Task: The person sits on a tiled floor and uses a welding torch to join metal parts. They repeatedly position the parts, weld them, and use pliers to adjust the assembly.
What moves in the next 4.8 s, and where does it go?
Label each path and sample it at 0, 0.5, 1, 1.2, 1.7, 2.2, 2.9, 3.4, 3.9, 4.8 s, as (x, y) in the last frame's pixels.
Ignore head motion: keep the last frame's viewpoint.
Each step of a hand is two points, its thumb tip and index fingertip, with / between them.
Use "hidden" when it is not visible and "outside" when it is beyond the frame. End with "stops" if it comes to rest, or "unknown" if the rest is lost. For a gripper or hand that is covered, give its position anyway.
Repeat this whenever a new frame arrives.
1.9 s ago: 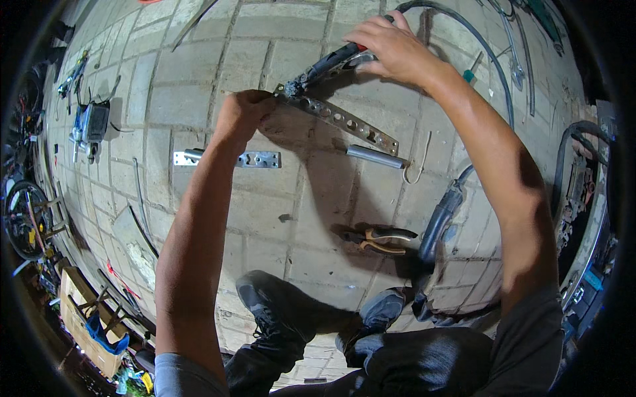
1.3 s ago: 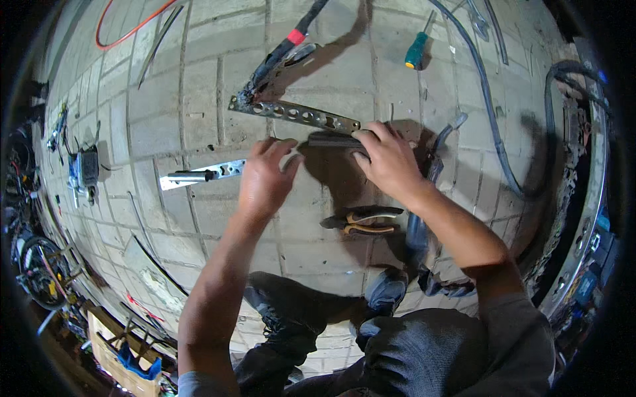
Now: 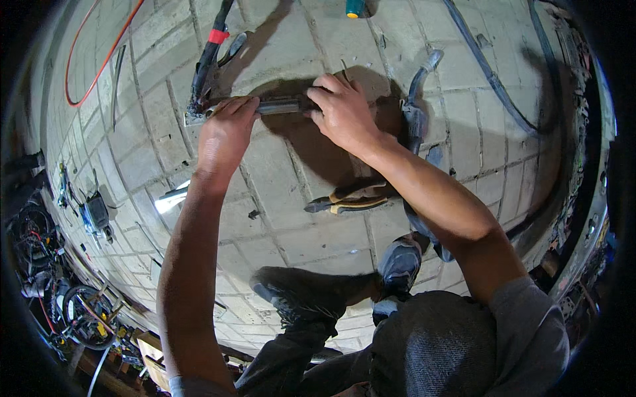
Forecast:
welding torch: (414, 121) (414, 121) (414, 121) (414, 121) (414, 121) (414, 121) (414, 121) (414, 121) (409, 127) (353, 194)
right hand: (312, 113)/(311, 98) (301, 114)/(299, 98) (302, 114)/(300, 97) (303, 114)/(301, 98) (304, 114)/(301, 96) (306, 113)/(303, 95) (302, 114)/(302, 99) (302, 111)/(304, 103) (402, 147)/(430, 122) (355, 220)/(369, 196)

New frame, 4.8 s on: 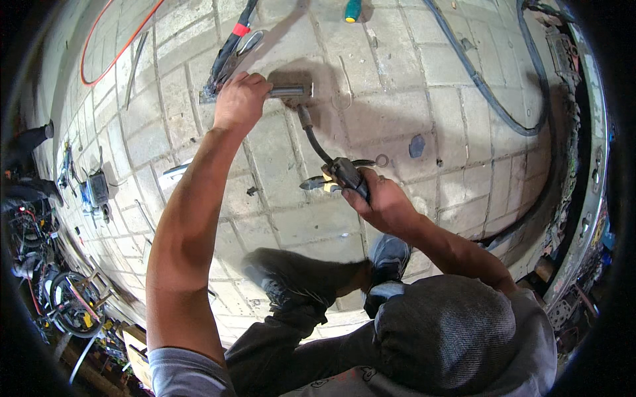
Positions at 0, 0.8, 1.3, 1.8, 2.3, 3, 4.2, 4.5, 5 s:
welding torch: (346, 174) (346, 167) (341, 177) (339, 166) (338, 165) (337, 166) (338, 172) (374, 150) (393, 123)
right hand: (347, 196)/(361, 177) (344, 179)/(357, 186) (340, 192)/(351, 185) (338, 187)/(354, 170) (336, 184)/(353, 168) (333, 181)/(351, 174) (336, 193)/(353, 174) (368, 173)/(381, 153) (386, 147)/(408, 121)

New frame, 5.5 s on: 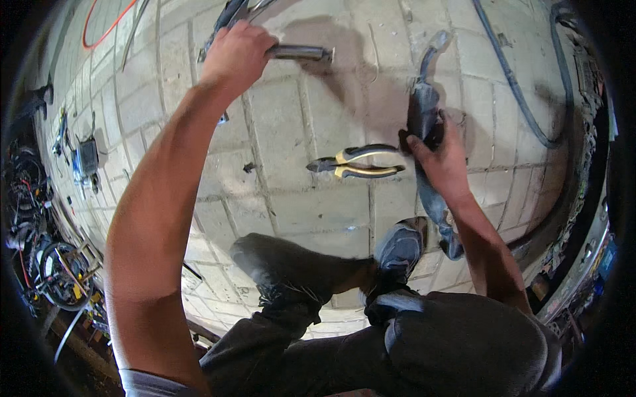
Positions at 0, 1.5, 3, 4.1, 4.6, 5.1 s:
short gray metal tube: (291, 52) (275, 50) stops
left hand: (266, 51)/(272, 41) outside unknown

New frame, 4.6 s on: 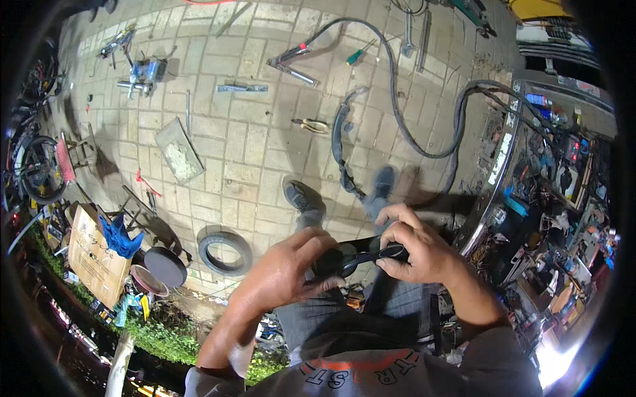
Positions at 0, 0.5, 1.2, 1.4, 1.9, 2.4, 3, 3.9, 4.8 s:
dark welding glasses: (358, 257) (298, 183) (247, 113) (255, 76) hidden hidden hidden hidden hidden
left hand: (338, 280)/(336, 244) (273, 208)/(277, 187) (219, 117)/(222, 109) (223, 66)/(224, 63) (251, 56)/(248, 54) (244, 55)/(243, 54) (228, 51)/(234, 50) (245, 55)/(253, 54) (264, 66)/(268, 57)
right hand: (381, 264)/(389, 245) (307, 179)/(312, 176) (271, 123)/(275, 113) (278, 101)/(291, 90) (308, 110)/(314, 98) (318, 125)/(314, 108) (320, 127)/(314, 118) (320, 115)/(311, 116) (292, 99)/(291, 103)

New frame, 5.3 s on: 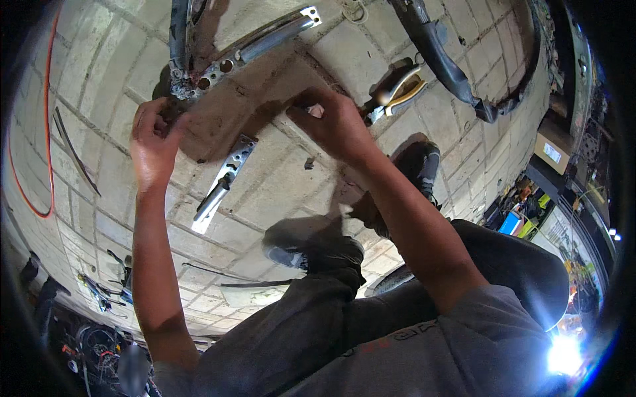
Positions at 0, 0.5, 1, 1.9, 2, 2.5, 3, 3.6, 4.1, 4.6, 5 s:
short gray metal tube: (275, 38) (275, 38) (275, 38) (255, 47) (255, 49) (255, 48) (255, 49) (274, 36) stops
right hand: (292, 114)/(293, 105) (284, 127)/(281, 115) (282, 128)/(281, 115) (262, 60)/(249, 39) (262, 60)/(248, 41) (259, 60)/(248, 43) (260, 58)/(250, 38) (272, 193)/(269, 174) (270, 194)/(268, 176) (461, 396)/outside outside

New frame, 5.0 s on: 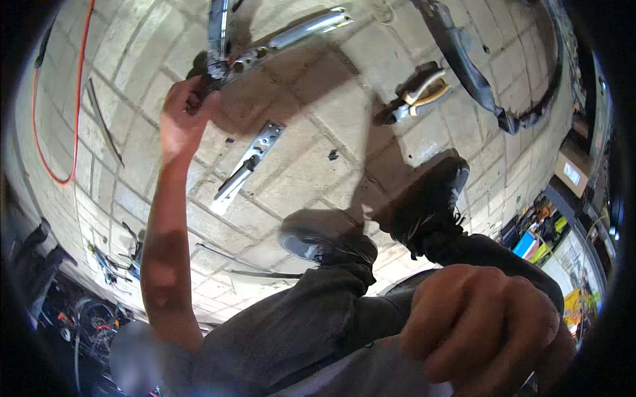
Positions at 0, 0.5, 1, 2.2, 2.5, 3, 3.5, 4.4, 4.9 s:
perforated metal plate: (268, 49) (270, 48) (268, 49) (267, 47) (265, 47) (277, 41) (276, 39) (276, 37) (272, 47)
short gray metal tube: (307, 29) (307, 29) (307, 29) (287, 37) (285, 37) (284, 34) (284, 35) (295, 27) (296, 31)
left hand: (214, 96)/(200, 78) (215, 95)/(200, 78) (214, 95)/(199, 78) (216, 94)/(200, 77) (213, 94)/(197, 78) (271, 43)/(259, 38) (265, 40)/(258, 39) (256, 55)/(268, 41) (258, 69)/(265, 52)
right hand: outside (336, 152)/(336, 128) (320, 120)/(317, 98) (293, 36)/(293, 27) (291, 38)/(292, 26) (295, 32)/(297, 27) (295, 32)/(289, 27) (308, 38)/(307, 27) unknown

